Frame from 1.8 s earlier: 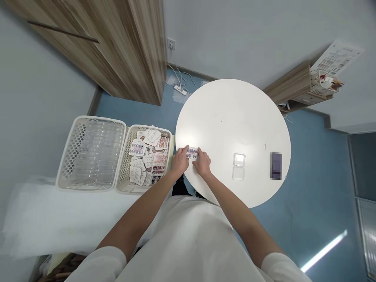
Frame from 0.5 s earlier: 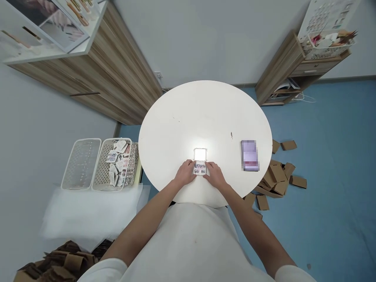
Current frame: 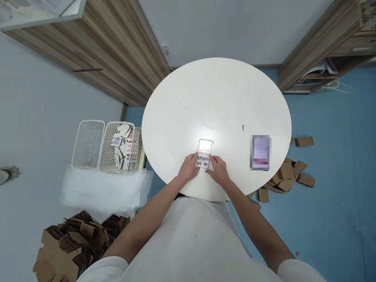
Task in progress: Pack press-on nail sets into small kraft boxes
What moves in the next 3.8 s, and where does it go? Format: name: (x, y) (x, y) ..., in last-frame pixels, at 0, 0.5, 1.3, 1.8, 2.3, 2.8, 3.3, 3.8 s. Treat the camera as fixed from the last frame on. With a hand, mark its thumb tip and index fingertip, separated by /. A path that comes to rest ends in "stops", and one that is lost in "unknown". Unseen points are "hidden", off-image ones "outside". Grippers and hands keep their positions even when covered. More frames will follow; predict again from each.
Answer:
card of purple press-on nails: (203, 161) (196, 168) (180, 190) (177, 190) (179, 185) (195, 186) (206, 182) (210, 177)
clear hinged plastic case: (203, 157) (197, 165) (179, 188) (177, 190) (178, 186) (194, 186) (206, 183) (210, 178)
left hand: (199, 167)/(199, 153) (193, 168)/(191, 161) (171, 187)/(175, 180) (169, 187)/(177, 179) (170, 182)/(177, 176) (185, 187)/(192, 179) (200, 188)/(202, 181) (201, 183)/(200, 171)
right hand: (207, 170)/(209, 155) (201, 180)/(204, 163) (190, 192)/(193, 177) (186, 191)/(189, 177) (185, 196)/(192, 181) (199, 194)/(207, 180) (213, 190)/(218, 176) (216, 184)/(220, 172)

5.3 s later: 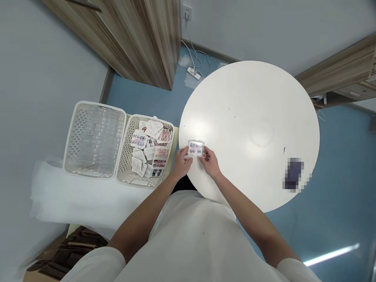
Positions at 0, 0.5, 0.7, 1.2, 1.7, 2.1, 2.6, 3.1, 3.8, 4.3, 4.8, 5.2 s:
white foam wrapping sheet: (91, 202) (91, 202) (91, 202) (91, 202) (91, 202) (91, 202) (91, 202) (103, 199) (103, 204) (108, 225) (152, 213) (211, 184)
left hand: (191, 159)/(189, 146) (191, 164)/(182, 150) (190, 177)/(179, 163) (193, 220)/(179, 204) (164, 254)/(153, 238) (158, 248)/(148, 230) (137, 212)/(134, 203) unknown
right hand: (200, 157)/(203, 146) (203, 165)/(207, 153) (211, 174)/(212, 162) (221, 204)/(216, 194) (199, 226)/(194, 216) (190, 229)/(186, 222) (149, 209)/(141, 201) (146, 204)/(134, 198) (140, 203)/(134, 199) (149, 225)/(132, 228) (199, 228)/(185, 221) (247, 203)/(244, 187)

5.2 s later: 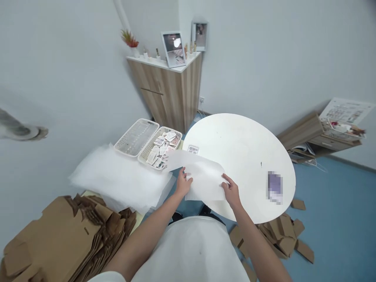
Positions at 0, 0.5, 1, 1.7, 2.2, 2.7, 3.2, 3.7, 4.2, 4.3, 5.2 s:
card of purple press-on nails: (193, 150) (193, 150) (193, 150) (193, 150) (193, 150) (193, 152) (219, 172) (231, 189) (230, 192) stops
clear hinged plastic case: (193, 150) (193, 150) (193, 150) (193, 150) (193, 150) (193, 152) (219, 172) (231, 189) (230, 192) stops
white foam wrapping sheet: (200, 174) (226, 173) (228, 172) (228, 172) (228, 172) (228, 172) (228, 172) (228, 172) (228, 172) (228, 172) (229, 176)
left hand: (192, 178)/(185, 168) (215, 178)/(217, 171) (217, 183)/(217, 173) (220, 189)/(217, 177) (193, 160)/(187, 151) (188, 160)/(189, 152) (209, 175)/(214, 169) (220, 193)/(225, 187) (220, 196)/(225, 188) (221, 198)/(228, 187) (221, 201)/(228, 192)
right hand: (224, 184)/(223, 175) (241, 201)/(240, 189) (236, 197)/(237, 186) (239, 196)/(241, 186) (204, 172)/(208, 165) (192, 160)/(197, 156) (219, 184)/(221, 176) (236, 203)/(233, 194) (235, 207)/(232, 198) (236, 207)/(237, 198) (232, 197)/(234, 196)

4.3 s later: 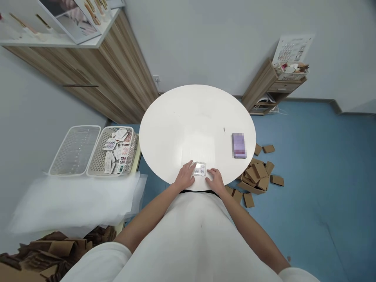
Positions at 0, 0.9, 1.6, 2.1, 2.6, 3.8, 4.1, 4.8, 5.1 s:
clear hinged plastic case: (200, 169) (199, 169) (198, 174) (197, 173) hidden hidden hidden hidden (192, 166)
white foam wrapping sheet: (198, 150) (198, 152) (198, 152) (198, 152) (198, 149) (196, 147) (195, 149) (193, 155) (193, 156)
left hand: (192, 177)/(196, 165) (192, 180)/(198, 169) (190, 178)/(196, 176) (190, 177)/(196, 175) (193, 164)/(195, 163) (196, 171)/(200, 159) (196, 174)/(199, 164) (190, 172)/(192, 169) (186, 168)/(186, 166)
right hand: (208, 178)/(208, 170) (202, 171)/(205, 169) (202, 174)/(205, 171) (203, 182)/(200, 172) (207, 165)/(203, 162) (204, 160)/(201, 159) (203, 167)/(202, 159) (197, 172)/(196, 169) (197, 167)/(198, 164)

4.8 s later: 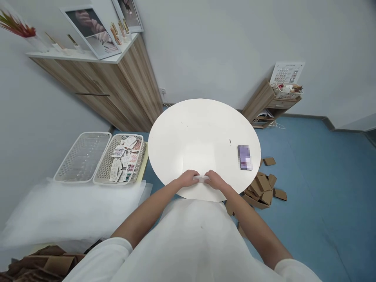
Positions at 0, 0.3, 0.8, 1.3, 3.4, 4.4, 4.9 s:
white foam wrapping sheet: (200, 165) (199, 165) (199, 165) (199, 167) (201, 169) (201, 175) (198, 174)
left hand: (198, 181)/(200, 179) (193, 177)/(193, 176) (190, 174)/(188, 170) (198, 186)/(201, 171) (196, 182)/(200, 174) (199, 187)/(203, 178) (191, 183)/(182, 172)
right hand: (205, 182)/(204, 179) (205, 177)/(206, 174) (213, 177)/(212, 173) (204, 183)/(203, 172) (209, 180)/(214, 173) (215, 179)/(216, 177) (210, 183)/(208, 174)

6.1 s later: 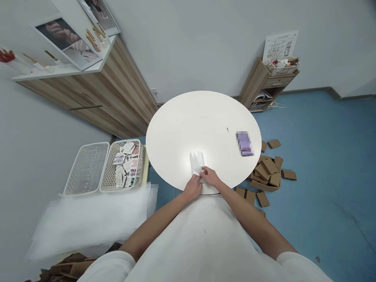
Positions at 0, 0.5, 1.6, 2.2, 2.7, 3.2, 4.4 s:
white foam wrapping sheet: (197, 167) (197, 167) (198, 168) (200, 167) (196, 165) (160, 154) (154, 150)
left hand: (200, 183)/(203, 180) (201, 180)/(202, 170) (194, 172)/(193, 168) (196, 173)/(192, 168) (195, 172)/(191, 169) (165, 170)/(162, 161) (158, 182)/(157, 176)
right hand: (202, 175)/(200, 170) (205, 177)/(202, 166) (203, 165)/(202, 158) (205, 175)/(205, 165) (202, 173)/(199, 166) (168, 168)/(169, 156) (179, 170)/(182, 154)

